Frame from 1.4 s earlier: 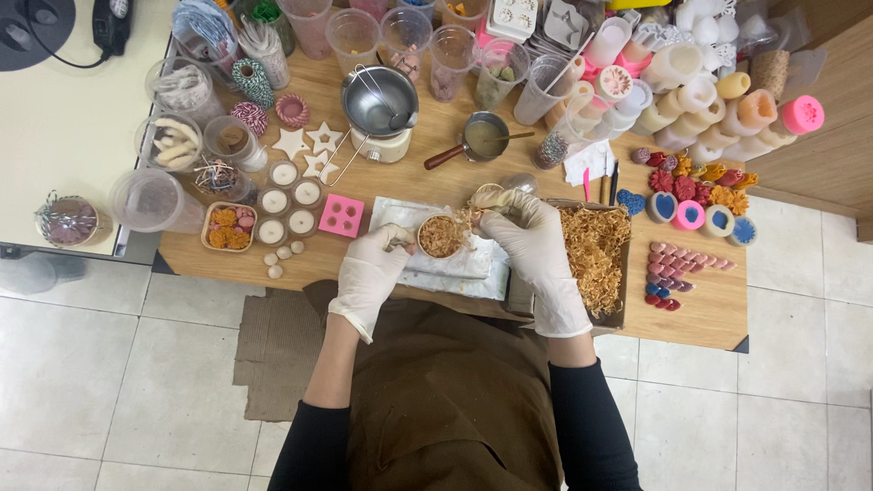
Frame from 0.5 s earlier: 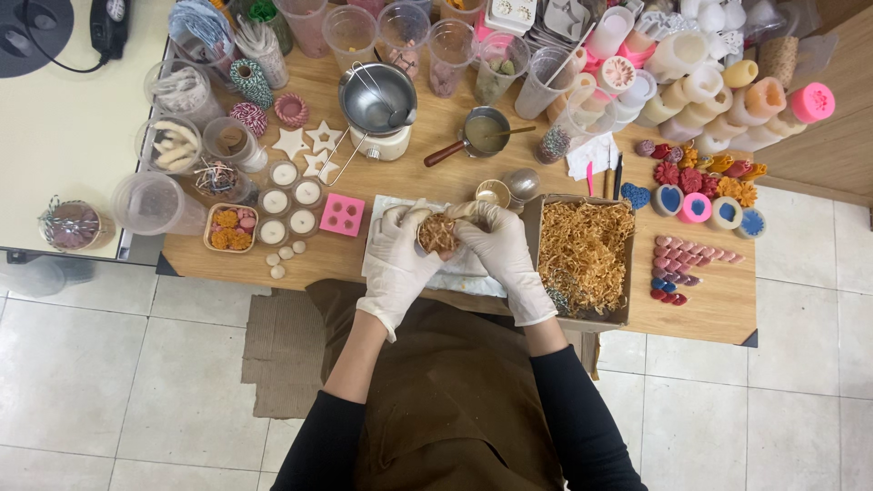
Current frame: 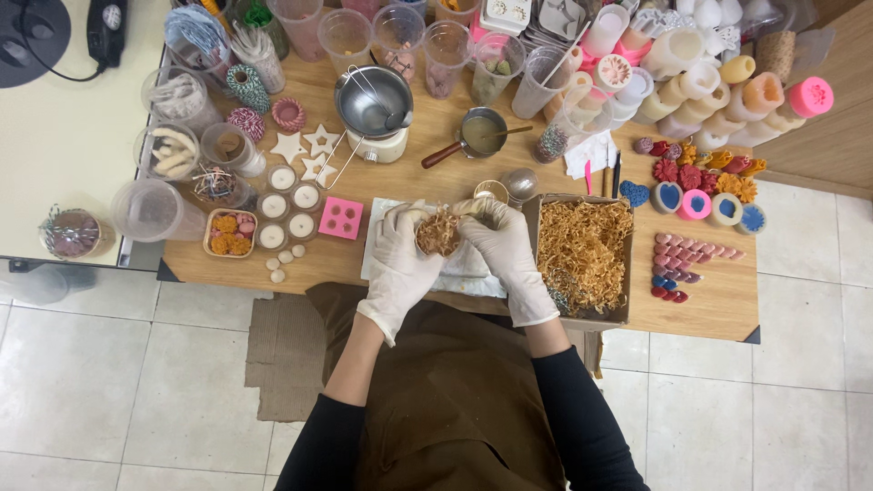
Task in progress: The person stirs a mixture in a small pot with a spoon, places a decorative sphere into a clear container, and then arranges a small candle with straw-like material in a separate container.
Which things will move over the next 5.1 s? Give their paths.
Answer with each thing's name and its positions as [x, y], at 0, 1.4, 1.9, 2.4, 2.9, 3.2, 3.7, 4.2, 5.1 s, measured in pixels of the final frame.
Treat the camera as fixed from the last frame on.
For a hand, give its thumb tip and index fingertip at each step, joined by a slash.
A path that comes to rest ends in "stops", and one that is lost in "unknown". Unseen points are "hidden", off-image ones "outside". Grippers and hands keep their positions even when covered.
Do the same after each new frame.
left hand: [436, 252]/[425, 215] [442, 253]/[431, 245] [432, 251]/[427, 236] [436, 251]/[441, 242] [445, 250]/[439, 241] [443, 252]/[439, 237] [434, 255]/[422, 243] [437, 252]/[434, 245] [440, 261]/[436, 249]
right hand: [461, 224]/[456, 215] [449, 254]/[450, 242] [473, 235]/[468, 223] [455, 256]/[461, 249] [476, 243]/[471, 228] [456, 257]/[454, 235] [479, 256]/[469, 232] [467, 266]/[454, 244] [470, 261]/[458, 229]

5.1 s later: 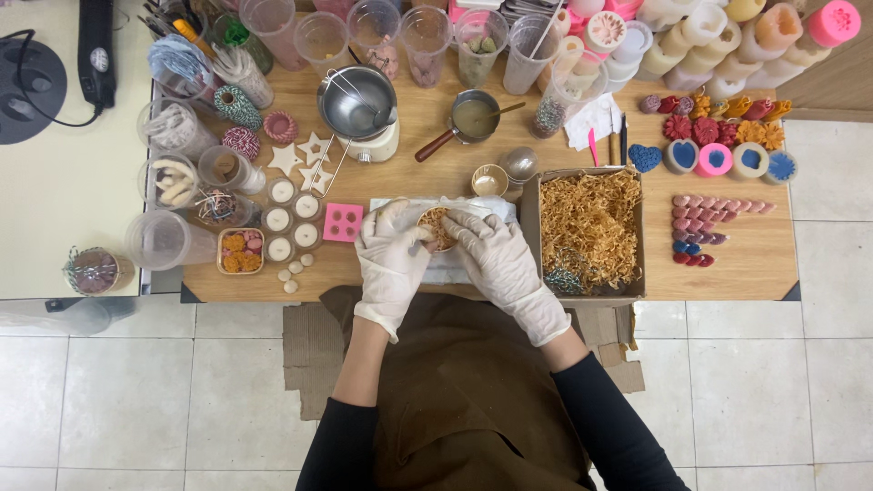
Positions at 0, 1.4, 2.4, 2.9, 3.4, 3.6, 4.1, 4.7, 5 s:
small round paper cup: [436, 230] [437, 226] [437, 225] [434, 224] [429, 221] [427, 221] [413, 226] stops
tuft of shredded paper straw: [436, 228] [437, 225] [437, 224] [434, 223] [428, 219] [426, 219] [411, 225] stops
red flower candle: [678, 128] [678, 128] [678, 128] [678, 128] [678, 128] [678, 128] [678, 128] [697, 113] [697, 114]
left hand: [434, 251]/[428, 239] [428, 237]/[413, 215] [433, 233]/[417, 224] [435, 242]/[432, 220] [429, 235]/[427, 214] [435, 234]/[430, 202] [561, 237]/[559, 172] [503, 260]/[510, 227] [480, 265]/[486, 233]
right hand: [462, 248]/[445, 217] [469, 244]/[456, 215] [463, 247]/[448, 215] [462, 250]/[451, 231] [459, 242]/[447, 221] [462, 248]/[448, 228] [710, 150]/[713, 134] [708, 116]/[712, 102] [707, 113]/[711, 98]

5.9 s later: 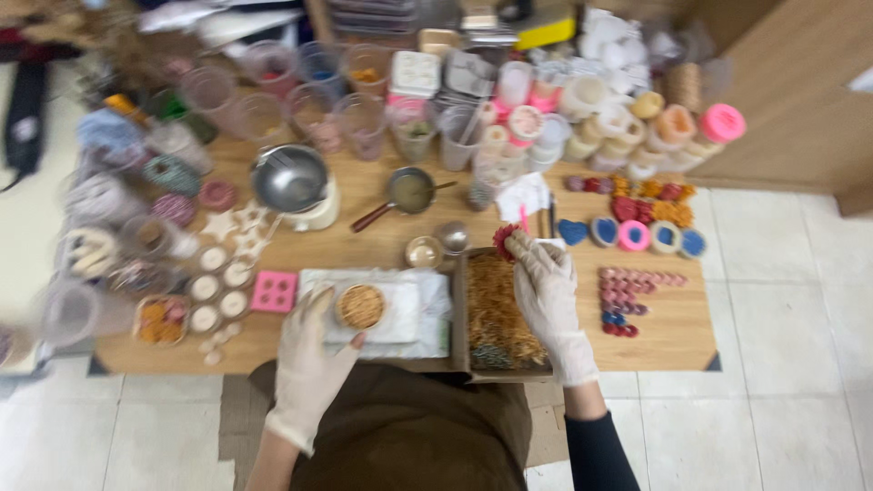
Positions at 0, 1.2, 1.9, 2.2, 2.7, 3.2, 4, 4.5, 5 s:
small round paper cup: [360, 307] [255, 363] [277, 356] [283, 354] [282, 357] [289, 362] stops
red flower candle: [507, 241] [263, 355] [283, 350] [287, 349] [283, 353] [288, 360] stops
left hand: [361, 335]/[327, 290] [257, 388]/[219, 356] [244, 370]/[240, 354] [249, 369]/[244, 354] [251, 371]/[240, 351] [158, 386]/[137, 374] outside outside [143, 376]/[157, 357]
right hand: [515, 262]/[507, 241] [255, 395]/[231, 373] [295, 389]/[285, 347] [298, 389]/[288, 349] [289, 395]/[275, 350] [275, 400]/[260, 363] [296, 398]/[278, 384] [299, 385]/[287, 367] [271, 389]/[268, 361]

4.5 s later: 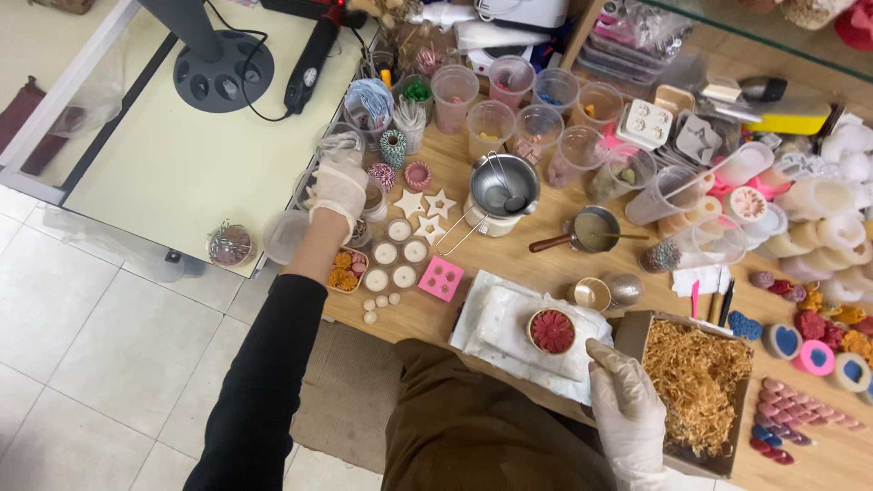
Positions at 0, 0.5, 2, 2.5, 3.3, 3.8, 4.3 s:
round brown tag: hidden [562, 301] [571, 326] [569, 325] [570, 327] [580, 334] [578, 333]
left hand: [351, 176]/[351, 168] [536, 297]/[540, 286] [565, 361]/[563, 316] [564, 362]/[560, 317] [570, 362]/[568, 319] [568, 344]/[569, 332] [570, 338]/[564, 330]
right hand: [595, 372]/[596, 351] [604, 367]/[607, 340] [583, 325]/[586, 327] [580, 324]/[584, 327] [584, 331]/[590, 334] [612, 330]/[610, 331] [608, 338]/[606, 330]

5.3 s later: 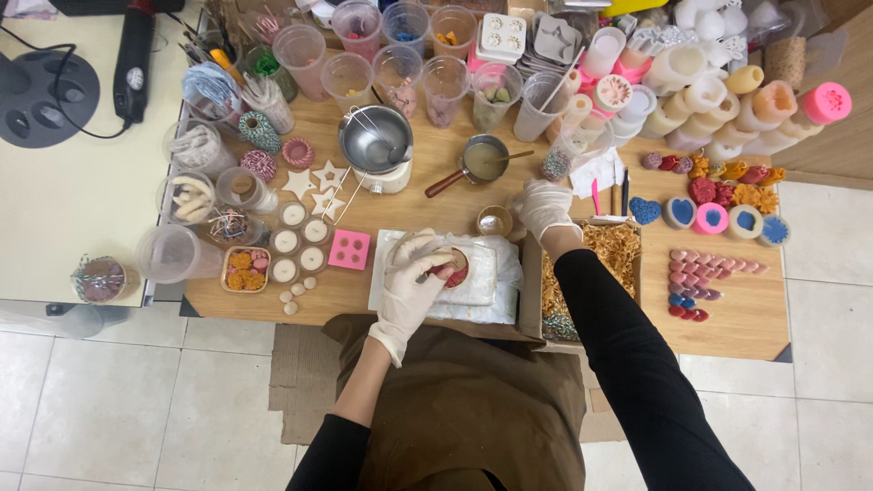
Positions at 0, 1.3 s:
clear plastic dome lid: [522, 209] [444, 266]
left hand: [449, 273]/[448, 260] [449, 287]/[430, 246]
right hand: [520, 201]/[528, 194] [458, 285]/[459, 242]

